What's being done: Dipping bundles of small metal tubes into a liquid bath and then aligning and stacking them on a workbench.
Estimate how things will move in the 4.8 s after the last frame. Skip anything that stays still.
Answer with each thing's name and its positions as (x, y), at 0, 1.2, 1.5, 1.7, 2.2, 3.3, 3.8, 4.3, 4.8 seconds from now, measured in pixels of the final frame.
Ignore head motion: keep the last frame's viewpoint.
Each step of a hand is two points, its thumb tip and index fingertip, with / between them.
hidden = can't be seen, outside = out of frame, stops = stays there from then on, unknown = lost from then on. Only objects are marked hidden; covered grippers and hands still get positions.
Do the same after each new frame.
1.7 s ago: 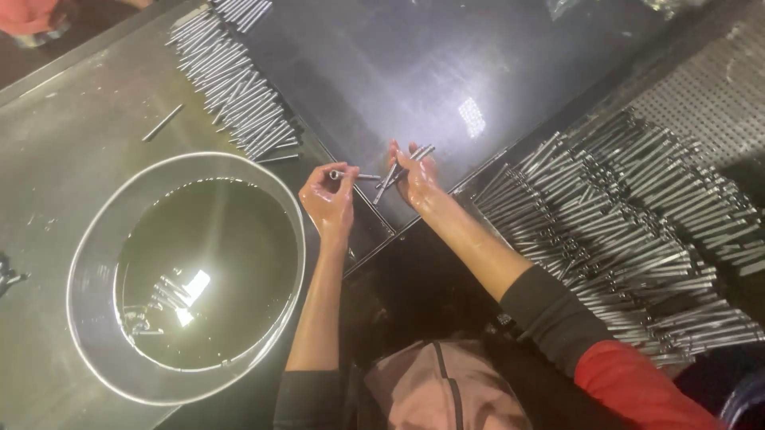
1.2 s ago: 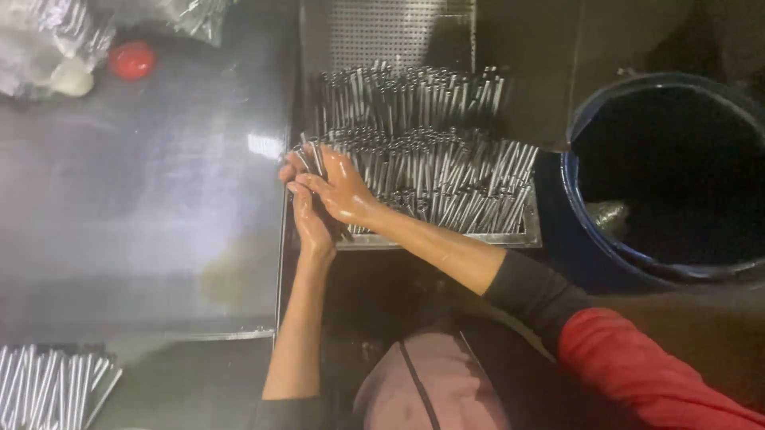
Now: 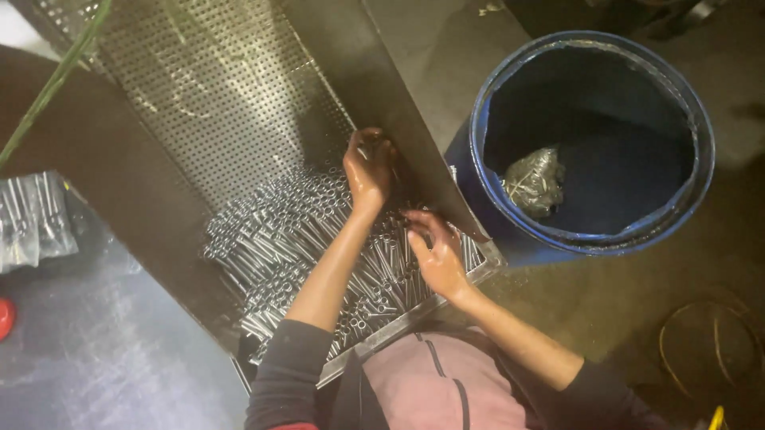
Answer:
small handful of metal tubes: (373, 153) (367, 191) (373, 192) (374, 191) (373, 199) hidden hidden hidden hidden
left hand: (385, 142)/(379, 131) (373, 164)/(360, 160) (385, 195)/(367, 180) (355, 190)/(344, 177) (377, 207)/(364, 190) (363, 175)/(349, 155) (373, 164)/(363, 147) (289, 276)/(278, 267) outside
right hand: (409, 232)/(408, 213) (393, 218)/(397, 199) (398, 220)/(400, 198) (397, 217)/(398, 197) (376, 217)/(378, 197) (372, 183)/(376, 182) (369, 180)/(362, 164) unknown

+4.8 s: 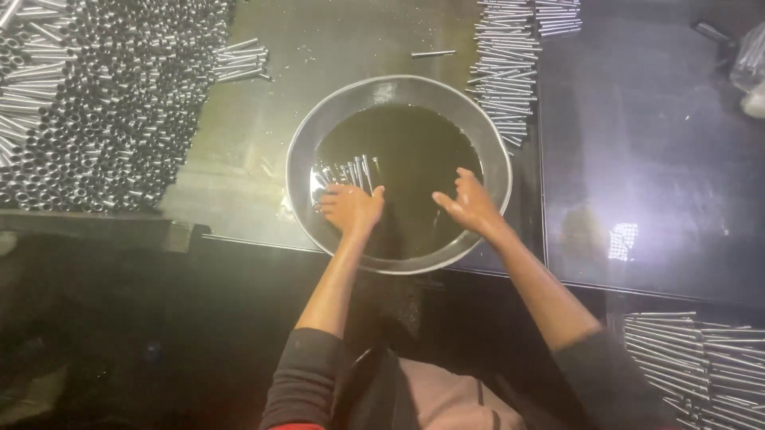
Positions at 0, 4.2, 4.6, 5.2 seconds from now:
large bundle of metal tubes: (347, 179) (401, 67) (408, 40) (550, 114)
left hand: (385, 191)/(330, 185) (394, 103)/(371, 48) (392, 100)/(377, 22) (529, 74)/(567, 105)
right hand: (440, 199)/(467, 175) (415, 114)/(454, 76) (399, 114)/(456, 34) (531, 185)/(585, 136)

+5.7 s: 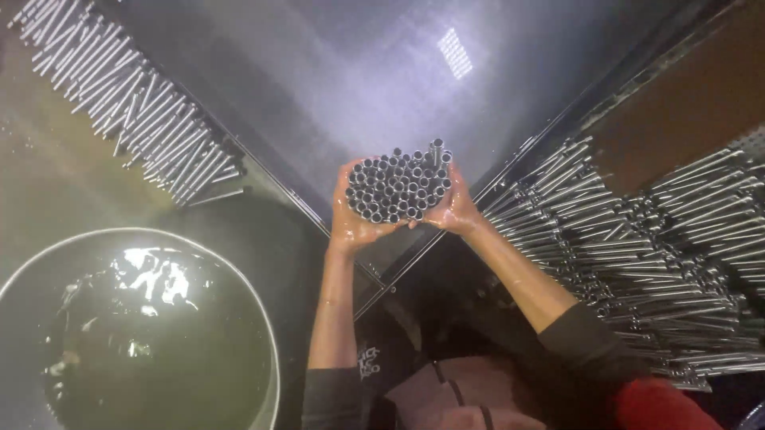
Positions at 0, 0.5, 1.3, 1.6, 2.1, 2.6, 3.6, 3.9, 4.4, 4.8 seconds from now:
large bundle of metal tubes: (398, 186) (384, 178) (395, 202) (403, 208) (450, 192) (726, 242) (731, 168) (755, 171) outside (749, 155)
left hand: (409, 227)/(370, 164) (401, 223)/(356, 156) (397, 232)/(371, 173) (407, 245)/(384, 182) (452, 209)/(434, 161) (664, 198)/(640, 187) (686, 186)/(677, 99) (702, 175)/(695, 89) (720, 172)/(753, 91) (710, 170)/(721, 73)
right hand: (400, 235)/(405, 171) (394, 211)/(399, 160) (400, 227)/(401, 167) (408, 234)/(409, 174) (472, 217)/(497, 149) outside (733, 200)/outside (756, 206)/outside (760, 182)/outside (739, 190)/outside

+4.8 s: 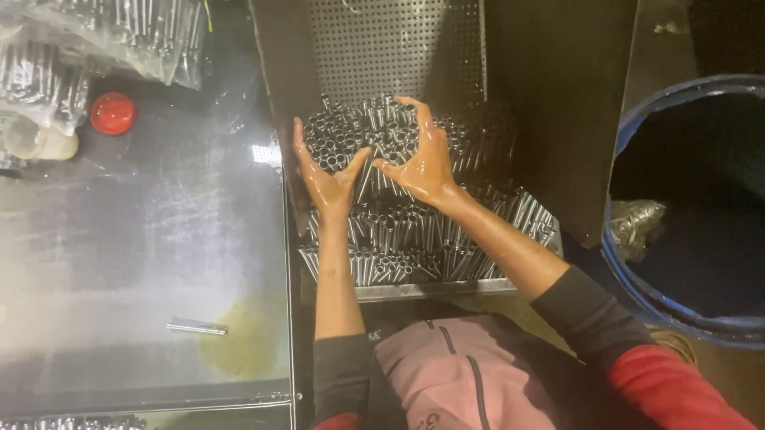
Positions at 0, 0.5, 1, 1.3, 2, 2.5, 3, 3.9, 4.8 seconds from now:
large bundle of metal tubes: (361, 136) (362, 139) (351, 149) (349, 149) (335, 153) (342, 144) (350, 150) (345, 176) (335, 181)
left hand: (370, 150)/(292, 117) (357, 153)/(299, 146) (334, 155)/(298, 144) (389, 184)/(314, 137) (399, 184)/(327, 129) (394, 186)/(344, 134) (397, 180)/(363, 133) (375, 165)/(323, 136) (388, 172)/(323, 167)
right hand: (378, 159)/(399, 90) (380, 170)/(400, 101) (379, 162)/(397, 96) (380, 158)/(411, 103) (387, 156)/(400, 109) (393, 149)/(401, 131) (397, 142)/(408, 138) (321, 119)/(335, 95) (298, 171)/(327, 146)

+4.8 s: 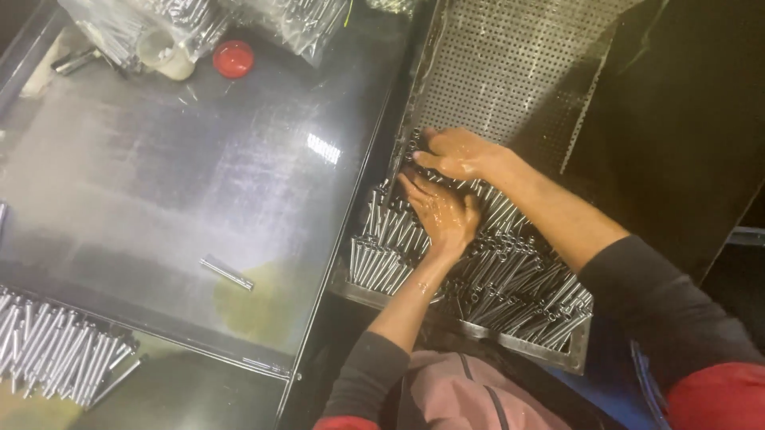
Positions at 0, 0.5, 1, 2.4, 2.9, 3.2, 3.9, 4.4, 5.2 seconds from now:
left hand: (469, 202)/(415, 176) (438, 205)/(423, 178) (471, 199)/(420, 166) (423, 212)/(417, 198) (423, 209)/(411, 186) (422, 196)/(412, 182) (446, 208)/(445, 217) (457, 194)/(461, 194) (436, 211)/(442, 205)
right hand: (406, 170)/(429, 159) (420, 165)/(438, 159) (415, 165)/(439, 154) (411, 125)/(426, 127) (418, 157)/(415, 151) (403, 161)/(418, 151) (487, 146)/(486, 136) (485, 155)/(480, 146) (469, 148)/(470, 143)

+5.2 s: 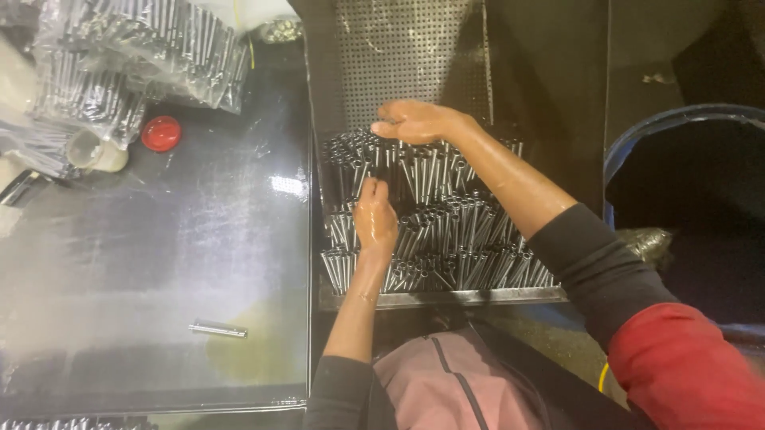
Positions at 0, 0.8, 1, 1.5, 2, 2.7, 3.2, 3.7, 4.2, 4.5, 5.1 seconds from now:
single metal tube: hidden hidden hidden (390, 192) (373, 193) hidden hidden hidden hidden hidden hidden
left hand: (381, 194)/(384, 186) (349, 191)/(353, 191) (349, 190)/(353, 190) (369, 193)/(366, 186) (370, 190)/(373, 191) (434, 136)/(432, 113) (460, 160)/(453, 134) (461, 184)/(456, 138) (450, 180)/(451, 142) (447, 179)/(449, 143) (444, 167)/(445, 145)
right hand: (374, 124)/(381, 120) (343, 155)/(358, 152) (339, 158)/(360, 153) (350, 119)/(357, 107) (412, 117)/(405, 112) (468, 153)/(477, 148) (456, 185)/(468, 172) (457, 194)/(463, 182) (450, 183)/(451, 155) (449, 178)/(447, 163) (461, 168)/(473, 147)

